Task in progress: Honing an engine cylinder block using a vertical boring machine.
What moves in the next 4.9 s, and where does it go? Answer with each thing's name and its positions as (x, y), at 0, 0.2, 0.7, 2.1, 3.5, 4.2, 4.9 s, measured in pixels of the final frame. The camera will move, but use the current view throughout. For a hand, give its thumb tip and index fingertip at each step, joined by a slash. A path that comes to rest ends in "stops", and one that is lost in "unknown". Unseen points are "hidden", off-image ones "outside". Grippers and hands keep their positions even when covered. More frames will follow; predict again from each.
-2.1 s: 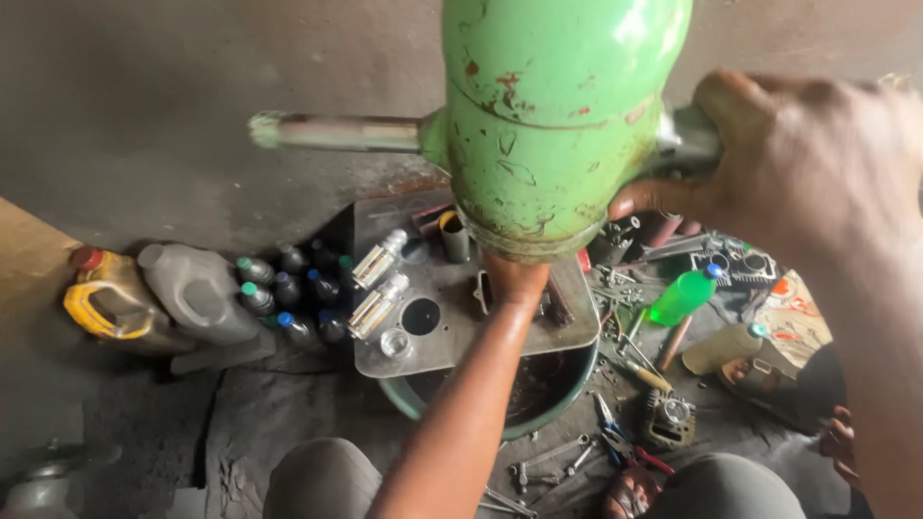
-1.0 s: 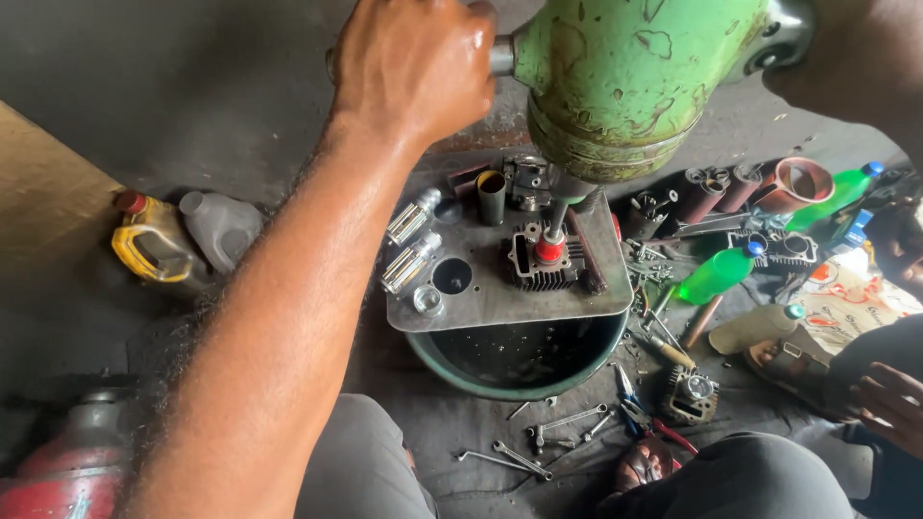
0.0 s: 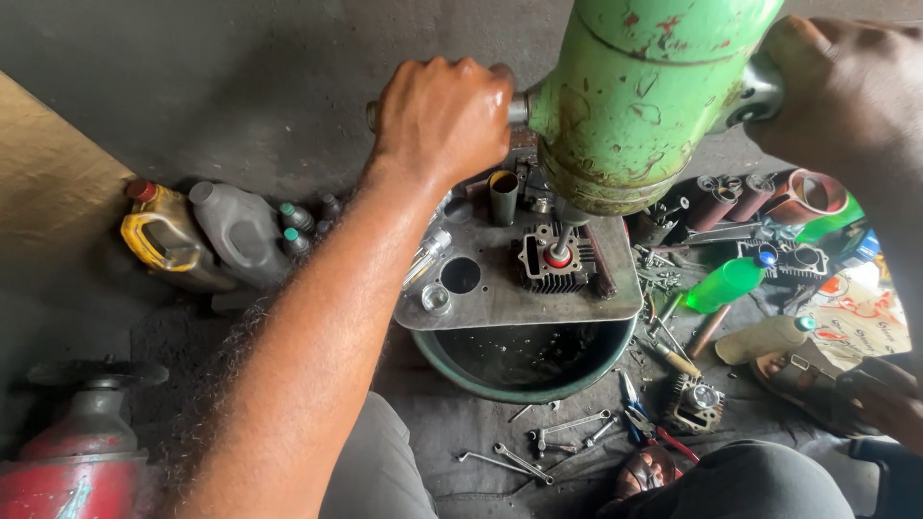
green honing machine with side handles: (643, 95) (644, 97) (645, 85) (648, 91) (655, 88) (657, 107) (657, 76)
left hand: (486, 108)/(483, 102) (484, 122)/(483, 113) (470, 112)/(466, 111) (483, 119)/(474, 108) (480, 81)/(481, 72) (497, 147)/(489, 148) (496, 81)/(487, 61)
right hand: (754, 108)/(778, 61) (748, 112)/(765, 54) (762, 110)/(766, 34) (756, 116)/(782, 68) (836, 109)/(854, 70) (751, 120)/(776, 90) (819, 76)/(819, 60)

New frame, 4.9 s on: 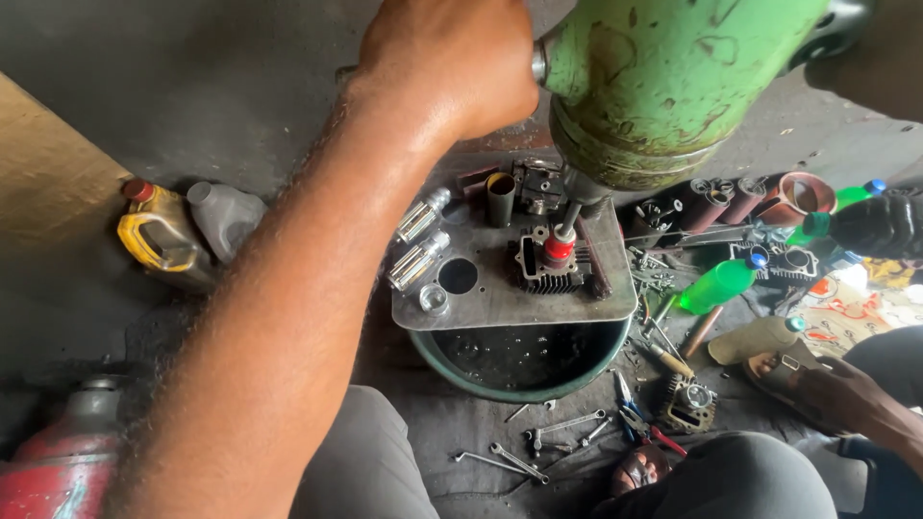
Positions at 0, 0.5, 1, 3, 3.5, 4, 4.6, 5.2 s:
green honing machine with side handles: (663, 75) (671, 94) (669, 114) (665, 81) (664, 92) (663, 115) (667, 79) (656, 105)
left hand: (502, 81)/(493, 60) (496, 104)/(486, 93) (501, 151)/(492, 160) (507, 91)/(491, 76) (485, 93)/(488, 80) (501, 159)/(494, 157) (488, 84)/(487, 69) (487, 127)/(489, 123)
right hand: (827, 75)/(827, 58) (784, 111)/(781, 58) (756, 127)/(777, 86) (818, 88)/(813, 60) (800, 111)/(800, 54) (755, 119)/(777, 88) (796, 87)/(799, 33) (771, 141)/(795, 90)

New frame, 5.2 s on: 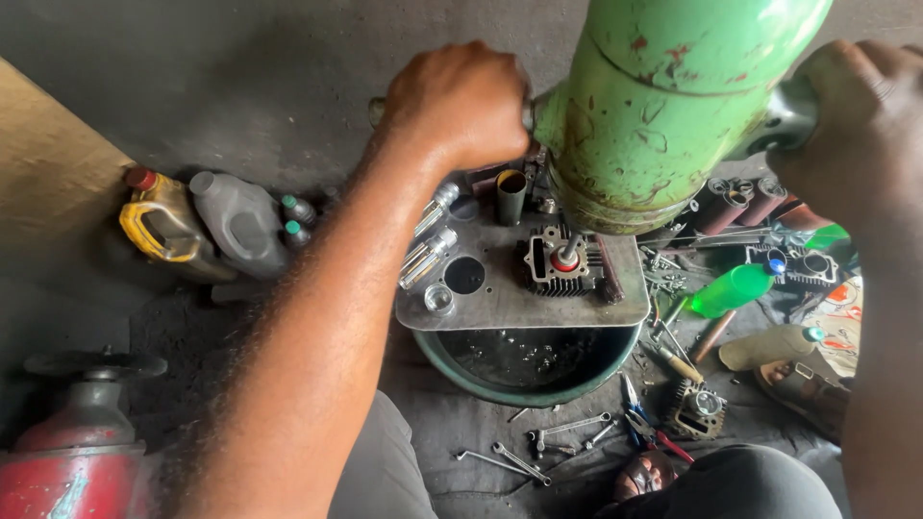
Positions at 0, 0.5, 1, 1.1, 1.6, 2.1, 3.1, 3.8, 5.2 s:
green honing machine with side handles: (666, 104) (685, 99) (681, 86) (677, 96) (672, 120) (676, 84) (693, 114) (662, 101) (662, 100)
left hand: (496, 123)/(498, 119) (541, 141)/(530, 138) (506, 78)/(509, 59) (506, 87)/(505, 67) (504, 167)/(501, 172) (514, 90)/(503, 76) (539, 162)/(526, 170) (510, 86)/(501, 71) (503, 84)/(497, 72)
right hand: (782, 143)/(807, 91) (776, 103)/(771, 63) (859, 118)/(855, 64) (809, 125)/(809, 65) (758, 134)/(782, 102) (796, 95)/(789, 47) (766, 117)/(782, 71) (800, 128)/(825, 77) (811, 120)/(829, 68)

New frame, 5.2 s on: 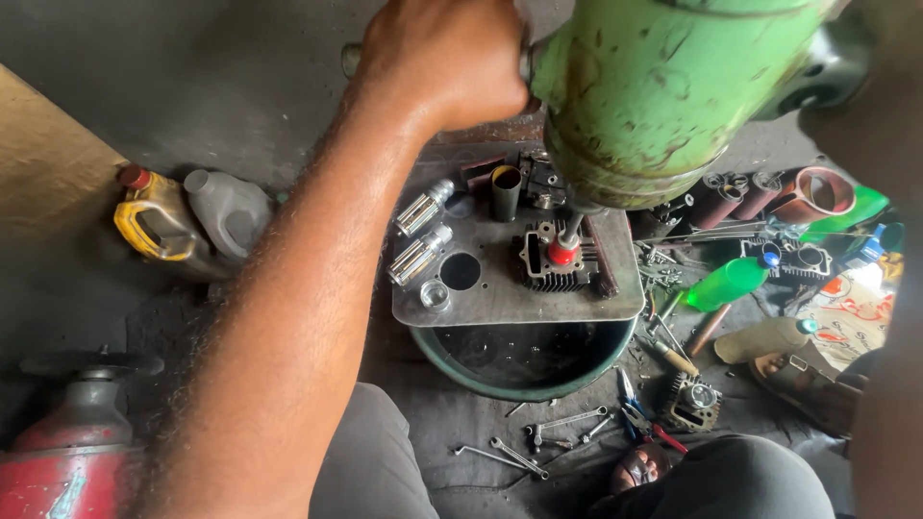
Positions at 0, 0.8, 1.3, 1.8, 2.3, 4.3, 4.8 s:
green honing machine with side handles: (660, 84) (688, 90) (699, 78) (698, 72) (687, 71) (685, 52) (682, 37)
left hand: (500, 71)/(493, 58) (527, 113)/(517, 122) (523, 58)/(529, 67) (527, 54)/(533, 54) (547, 39)/(549, 56) (509, 53)/(516, 40) (508, 52)/(512, 41)

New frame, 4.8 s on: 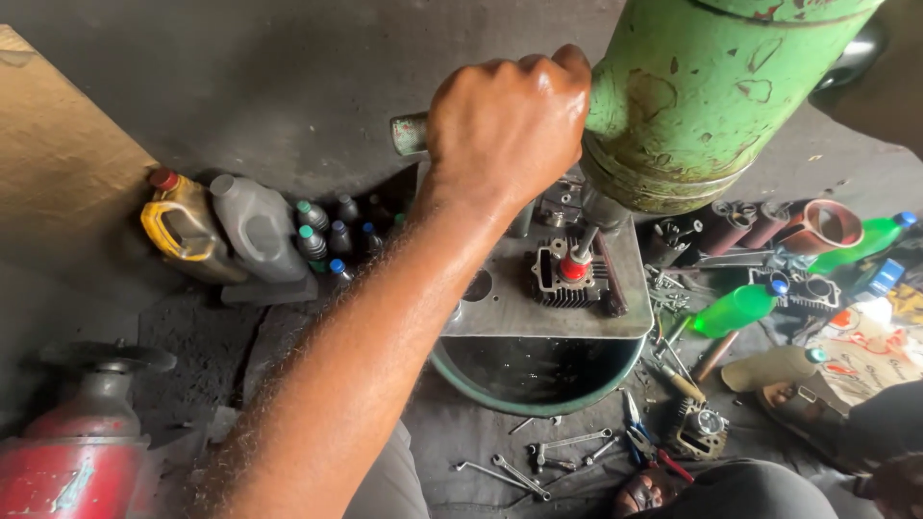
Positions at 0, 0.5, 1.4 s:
green honing machine with side handles: (704, 92) (696, 108) (682, 116)
left hand: (540, 94)/(545, 84) (535, 99)/(542, 86) (529, 117)/(536, 107)

